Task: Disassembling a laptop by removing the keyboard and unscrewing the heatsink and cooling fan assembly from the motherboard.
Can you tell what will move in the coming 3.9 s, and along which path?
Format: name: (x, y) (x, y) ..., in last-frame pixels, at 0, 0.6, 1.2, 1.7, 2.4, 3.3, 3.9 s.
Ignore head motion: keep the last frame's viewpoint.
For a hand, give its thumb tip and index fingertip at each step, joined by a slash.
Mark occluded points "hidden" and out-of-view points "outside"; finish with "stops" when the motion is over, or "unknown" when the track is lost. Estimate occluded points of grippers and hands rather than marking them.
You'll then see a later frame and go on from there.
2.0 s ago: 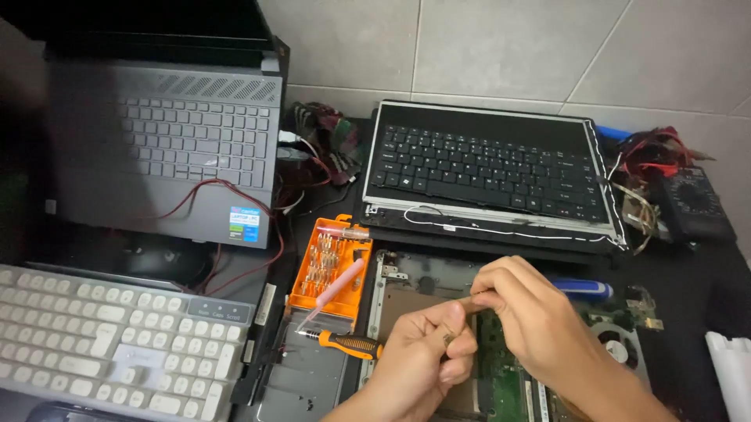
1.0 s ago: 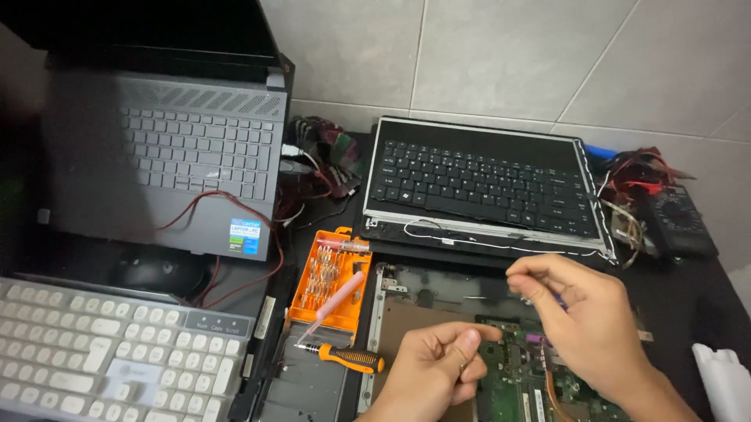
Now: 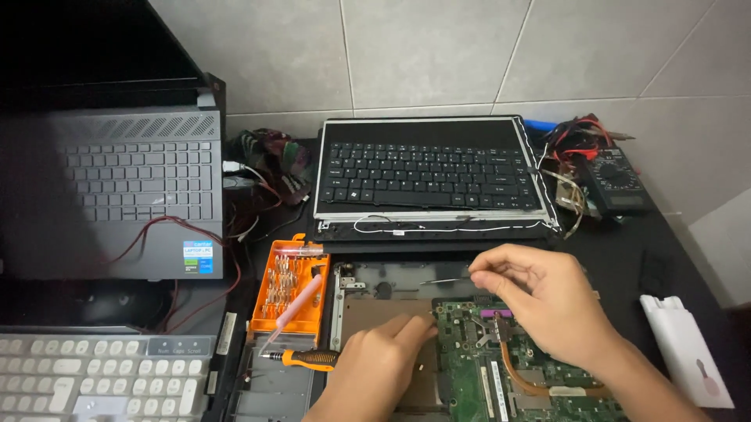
black laptop keyboard: (425, 177) (425, 177) (436, 176) (438, 177) (351, 186) (100, 362) (100, 351)
left hand: (427, 342)/(420, 336) (449, 233)/(449, 192) (460, 218)/(454, 141) (457, 216)/(461, 129) (358, 232)/(374, 118) outside/(117, 310) (261, 367)/(265, 278)
right hand: (475, 278)/(469, 279) (461, 287)/(454, 291) (464, 286)/(460, 293) (463, 287)/(460, 294) (463, 289)/(456, 295) stops

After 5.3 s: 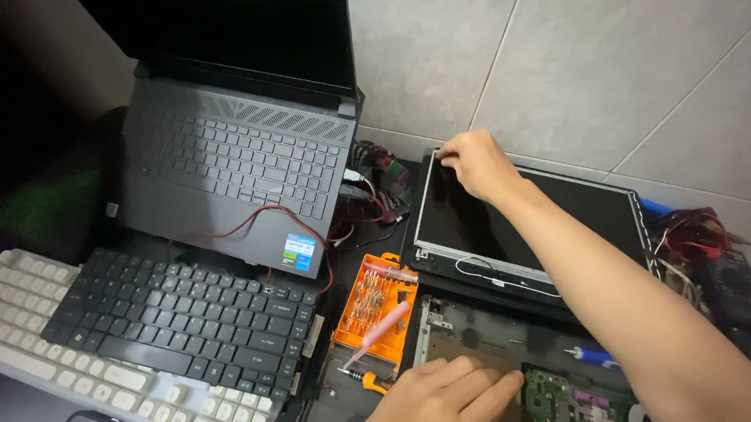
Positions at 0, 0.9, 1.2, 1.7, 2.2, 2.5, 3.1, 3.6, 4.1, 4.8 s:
blue-handled screwdriver: (583, 354) (583, 354) (583, 354) (583, 354) (583, 354) (583, 354) (602, 359) (654, 360) outside outside
pink tweezers: (378, 332) (378, 332) (378, 332) (390, 327) (391, 313) (460, 308) (409, 312) (393, 321) (373, 325) (373, 325)
left hand: (505, 392)/(516, 372) (498, 389)/(517, 378) (497, 390)/(510, 378) (404, 336)/(390, 336) (402, 328)/(402, 305) (487, 340)/(488, 314) (423, 332)/(438, 314) (421, 340)/(418, 326) outside outside
right hand: (446, 159)/(438, 159) (461, 167)/(454, 160) (512, 181)/(502, 175) (617, 379)/(607, 364) (749, 414)/(724, 393) (713, 404)/(685, 377) (656, 388)/(638, 356) (713, 394)/(694, 354) outside outside

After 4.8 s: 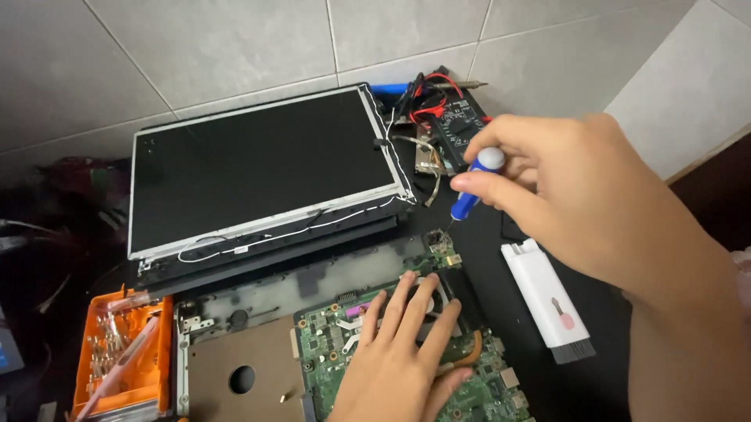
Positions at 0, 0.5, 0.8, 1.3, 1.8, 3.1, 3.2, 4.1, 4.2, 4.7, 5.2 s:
blue-handled screwdriver: (468, 199) (461, 203) (462, 203) (452, 210) (447, 211) (446, 204) (445, 206) (450, 210) (454, 211) (458, 213) (461, 211)
left hand: (473, 369)/(455, 306) (470, 371)/(458, 305) (469, 373)/(457, 307) (464, 381)/(456, 308) (462, 376)/(457, 309) stops
right hand: (464, 181)/(472, 188) (455, 184)/(465, 188) (458, 181)/(472, 188) (426, 179)/(509, 209) (459, 190)/(431, 194) (436, 179)/(431, 148) (439, 184)/(428, 155) (427, 181)/(416, 154) (452, 185)/(414, 145) (453, 191)/(417, 146) (453, 200)/(429, 153)

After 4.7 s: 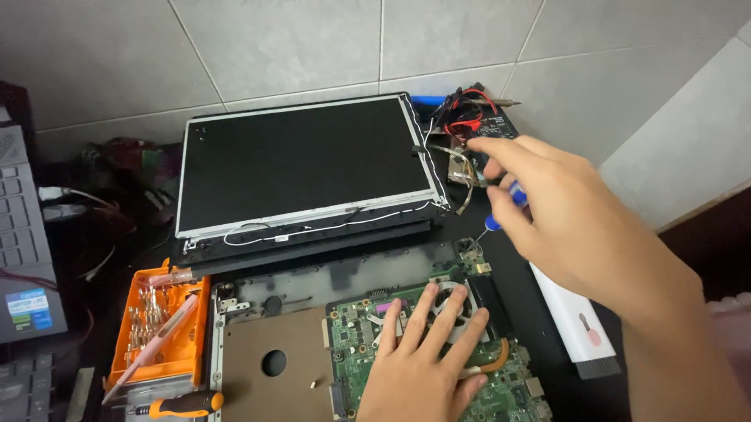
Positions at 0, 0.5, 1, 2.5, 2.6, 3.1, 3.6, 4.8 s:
right hand: (501, 194)/(468, 150) (499, 203)/(477, 158) (492, 212)/(464, 164) (484, 203)/(482, 166) (489, 199)/(479, 170) (489, 210)/(462, 170) (496, 209)/(462, 169) (503, 205)/(473, 187)

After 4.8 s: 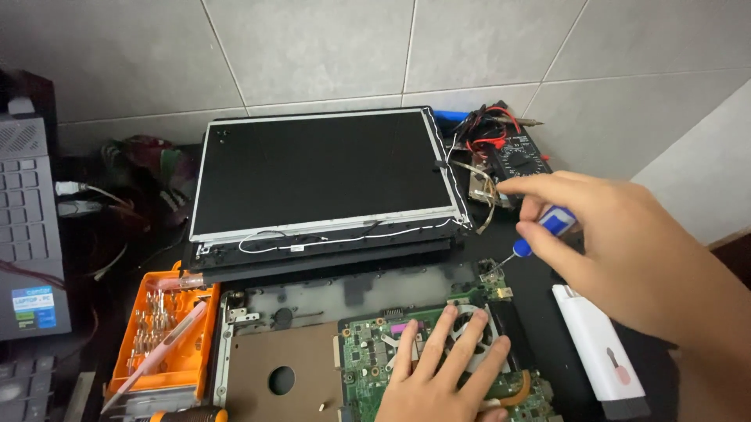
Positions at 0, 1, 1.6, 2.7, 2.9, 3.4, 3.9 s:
blue-handled screwdriver: (527, 244) (525, 240) (531, 243) (428, 280) (413, 287) (401, 294) (403, 285)
left hand: (520, 405)/(508, 336) (533, 411)/(508, 339) (521, 406)/(510, 338) (508, 411)/(506, 342) (509, 411)/(504, 342) (509, 413)/(506, 340) (500, 407)/(493, 346)
right hand: (535, 230)/(502, 209) (535, 240)/(502, 174) (519, 222)/(508, 184) (428, 281)/(434, 268) (422, 291)/(426, 280) (417, 297)/(414, 289) outside/(321, 413)

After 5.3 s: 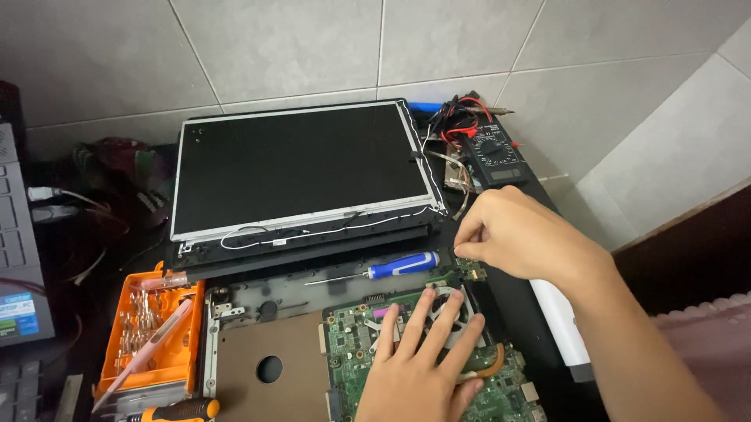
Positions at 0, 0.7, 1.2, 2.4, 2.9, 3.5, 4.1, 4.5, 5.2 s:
small brass screw insert: hidden (456, 259) (457, 259) (415, 306) (406, 304) hidden hidden (316, 397) (315, 396)
left hand: (485, 383)/(481, 320) (485, 381)/(481, 320) (485, 382)/(480, 319) (418, 315)/(425, 340) (412, 312)/(405, 352) (324, 299)/(317, 313) (296, 288)/(299, 292) (290, 280)/(291, 293) (315, 285)/(316, 291)
right hand: (460, 249)/(467, 266) (460, 252)/(465, 268) (460, 251)/(467, 269) (409, 303)/(416, 317) (402, 302)/(408, 314) (411, 262)/(406, 272) (332, 358)/(328, 357) (314, 382)/(311, 387) (416, 269)/(417, 268)

